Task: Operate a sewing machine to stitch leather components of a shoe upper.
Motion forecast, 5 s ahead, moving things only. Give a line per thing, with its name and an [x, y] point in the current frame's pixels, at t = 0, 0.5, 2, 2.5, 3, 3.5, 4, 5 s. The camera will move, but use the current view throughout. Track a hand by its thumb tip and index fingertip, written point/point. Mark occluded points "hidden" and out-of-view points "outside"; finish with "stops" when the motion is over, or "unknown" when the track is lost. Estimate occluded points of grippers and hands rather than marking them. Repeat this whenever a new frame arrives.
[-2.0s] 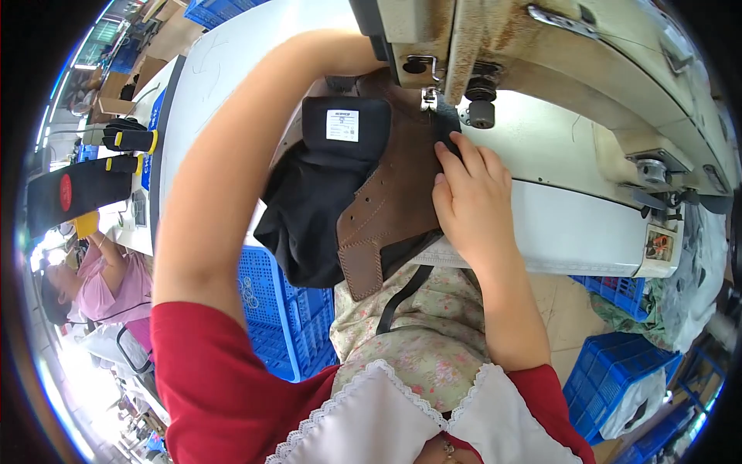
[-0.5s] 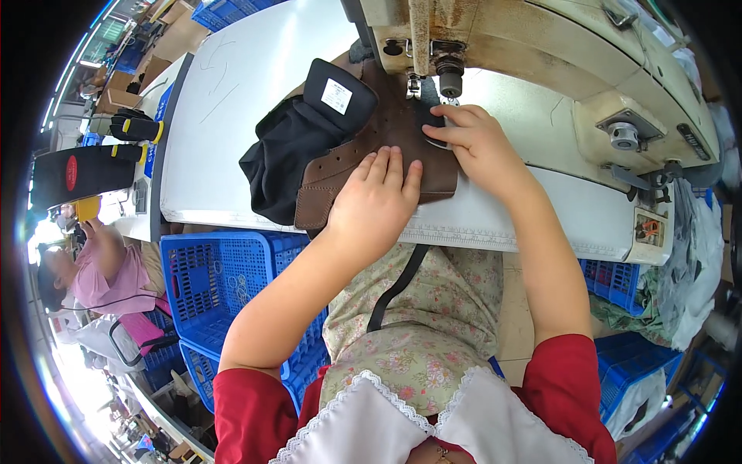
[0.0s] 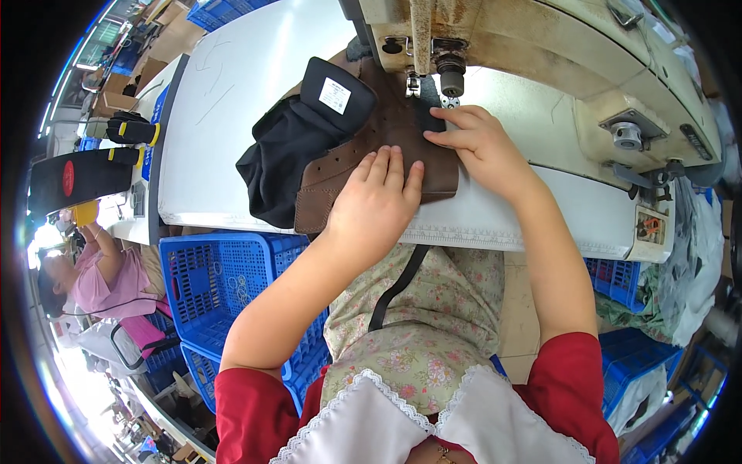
brown leather shoe upper with black lining: [354, 145] [352, 143] [341, 111] [336, 93] [338, 89] [341, 72] [343, 73] [351, 65]
left hand: [396, 200]/[413, 162] [396, 201]/[413, 163] [383, 160]/[409, 128] [373, 149]/[404, 118] [378, 140]/[404, 114] [361, 119]/[393, 104] [405, 138]/[408, 114] [394, 123]/[403, 106]
right hand: [458, 143]/[430, 135] [457, 144]/[431, 135] [464, 119]/[435, 107] [463, 116]/[434, 105] [464, 109]/[431, 101] [460, 113]/[431, 101] [460, 113]/[431, 103] [454, 108]/[429, 99]

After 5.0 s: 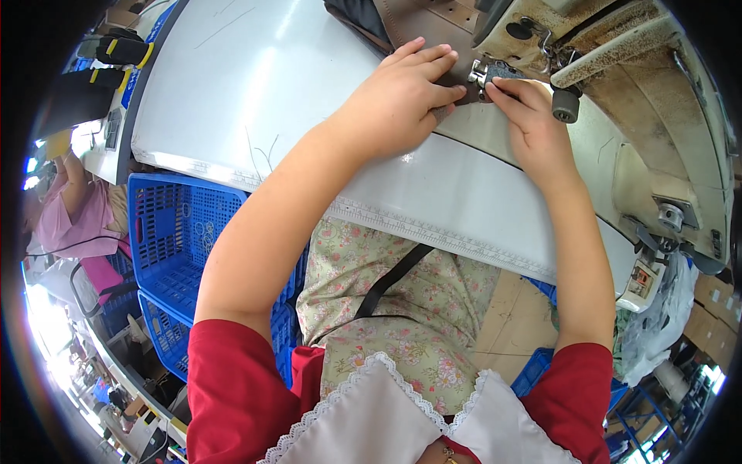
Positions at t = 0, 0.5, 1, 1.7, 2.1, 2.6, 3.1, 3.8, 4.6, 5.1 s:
brown leather shoe upper with black lining: [417, 21] [428, 16] [432, 13] outside outside outside outside [366, 13] [360, 31] [304, 39]
small thread snips: [641, 282] [641, 282] [641, 282] [641, 282] [641, 282] [641, 282] [641, 282] [633, 276] [482, 72] [474, 144]
gray sewing machine handwheel: hidden hidden hidden hidden hidden [715, 264] [702, 251] [705, 245] hidden hidden
left hand: [447, 103]/[462, 88] [443, 88]/[461, 76] [440, 88]/[464, 75] [442, 92]/[463, 78] [440, 93]/[464, 77] [413, 71]/[449, 53] [424, 63]/[457, 54] [397, 77]/[418, 49] [434, 116]/[447, 89] [341, 119]/[365, 71]
right hand: [514, 111]/[493, 91] [513, 105]/[493, 84] [513, 111]/[492, 82] [512, 113]/[492, 83] [517, 112]/[495, 83] [711, 279]/[715, 274] [731, 229]/[723, 228] [631, 280]/[637, 274] [429, 51]/[564, 29] [452, 153]/[478, 108]

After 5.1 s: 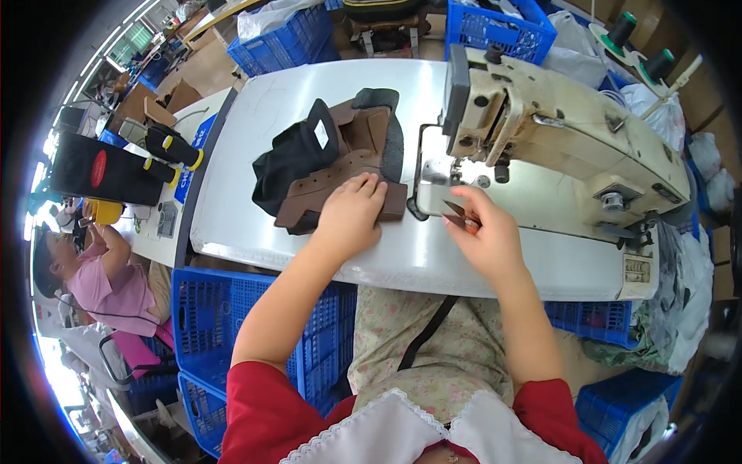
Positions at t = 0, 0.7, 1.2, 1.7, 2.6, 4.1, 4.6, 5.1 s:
brown leather shoe upper with black lining: [336, 162] [321, 169] [316, 187] [317, 189] [317, 192] [244, 183] [236, 265] [267, 322]
small thread snips: [460, 216] [390, 196] [403, 175] [393, 173] [387, 175] hidden [407, 216] [422, 193]
left hand: [370, 219]/[381, 182] [345, 239]/[362, 199] [335, 259]/[353, 221] [332, 265]/[350, 228] [333, 266]/[349, 230] [280, 280]/[256, 243] [214, 338]/[195, 310] [232, 380]/[219, 368]
right hand: [448, 225]/[457, 192] [408, 206]/[400, 192] [413, 186]/[409, 164] [405, 186]/[396, 163] [404, 185]/[391, 164] [335, 178]/[335, 175] [420, 229]/[417, 203] [435, 190]/[433, 166]

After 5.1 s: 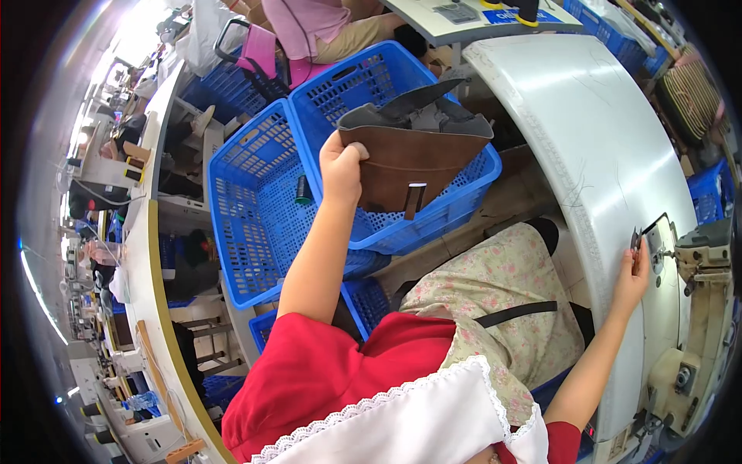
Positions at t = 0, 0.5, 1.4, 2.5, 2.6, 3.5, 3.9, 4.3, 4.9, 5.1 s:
brown leather shoe upper with black lining: [415, 157] [405, 177] stops
brown leather shoe upper with gray felt edge: hidden hidden [338, 326] [502, 269] [549, 282] [558, 379] [584, 356] [558, 391] [565, 389] [550, 382]
small thread snips: [635, 242] [654, 225] [663, 212] [605, 390] [619, 427] [614, 450] stops
left hand: [365, 148]/[370, 128] [269, 262]/[273, 260] [313, 340]/[302, 331] [402, 216]/[408, 205] [507, 203]/[517, 188] [617, 364]/[627, 358] [615, 274]/[612, 269] [554, 339]/[557, 326] [616, 336]/[593, 326] [623, 368]/[609, 343]
right hand: [630, 250]/[641, 238] [650, 232]/[659, 222] [653, 215]/[661, 201] [602, 392]/[608, 386] [612, 427]/[621, 422] [580, 370]/[604, 339] [597, 384]/[626, 349] [571, 428]/[589, 393] [566, 372]/[573, 350] [543, 387]/[546, 367]

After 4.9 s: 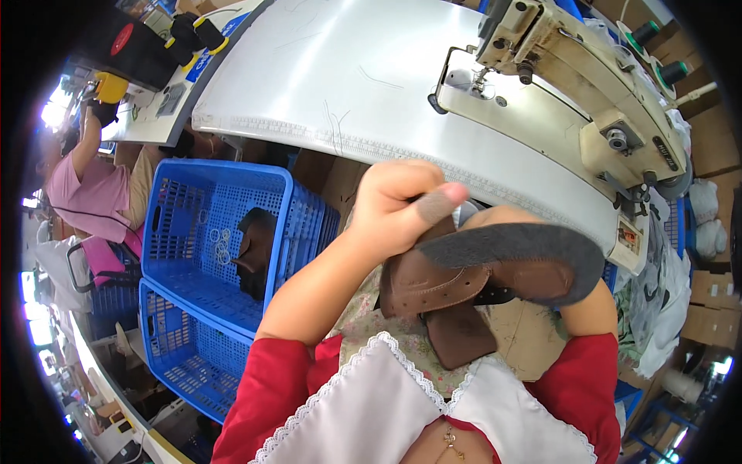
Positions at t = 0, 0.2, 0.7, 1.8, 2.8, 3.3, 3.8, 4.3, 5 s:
brown leather shoe upper with gray felt edge: [481, 278] [467, 283] [462, 297] [452, 259] [459, 217] [475, 186] [469, 170] [459, 165] [436, 161]
left hand: [463, 198]/[432, 214] [512, 208]/[465, 209] [502, 223]/[455, 219] [406, 196]/[386, 212] [448, 126]/[429, 143] [435, 83]/[443, 95] [441, 112]/[447, 95] [457, 101]/[452, 97] [456, 99]/[444, 94]
right hand: [476, 259]/[462, 237] [481, 284]/[467, 267] [439, 265]/[431, 264] [482, 326]/[466, 304] [518, 236]/[498, 226] [532, 189]/[526, 180] [526, 153]/[517, 149] [508, 153]/[518, 150] [467, 175]/[455, 142]

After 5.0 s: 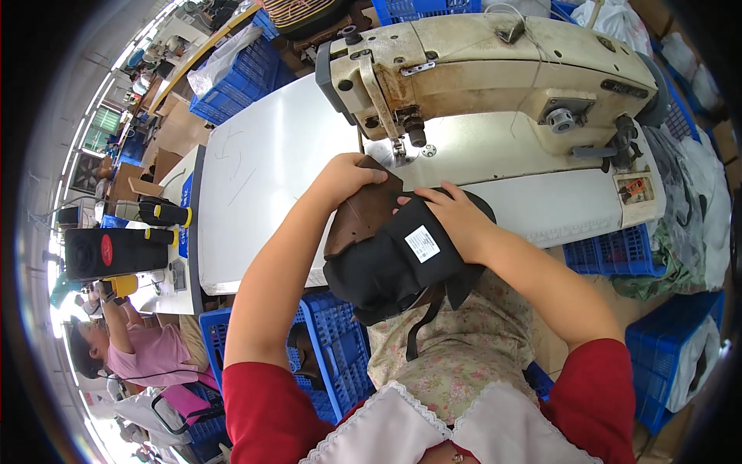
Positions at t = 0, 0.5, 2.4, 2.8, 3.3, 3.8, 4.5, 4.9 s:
brown leather shoe upper with gray felt edge: [400, 246] [390, 249] [416, 218] [417, 234] [417, 235] [416, 233] [413, 225] [414, 223]
left hand: [384, 178]/[376, 174] [374, 217]/[358, 169] [392, 176]/[363, 162] [396, 179]/[363, 162] [392, 178]/[360, 166] [390, 175]/[359, 167] [386, 161]/[367, 153] [387, 158]/[363, 152]
right hand: [435, 239]/[408, 216] [422, 240]/[409, 207] [376, 293]/[372, 280] [419, 188]/[429, 175] [423, 177]/[426, 170] [418, 175]/[420, 171] [416, 158]/[422, 155] [416, 156]/[421, 152]

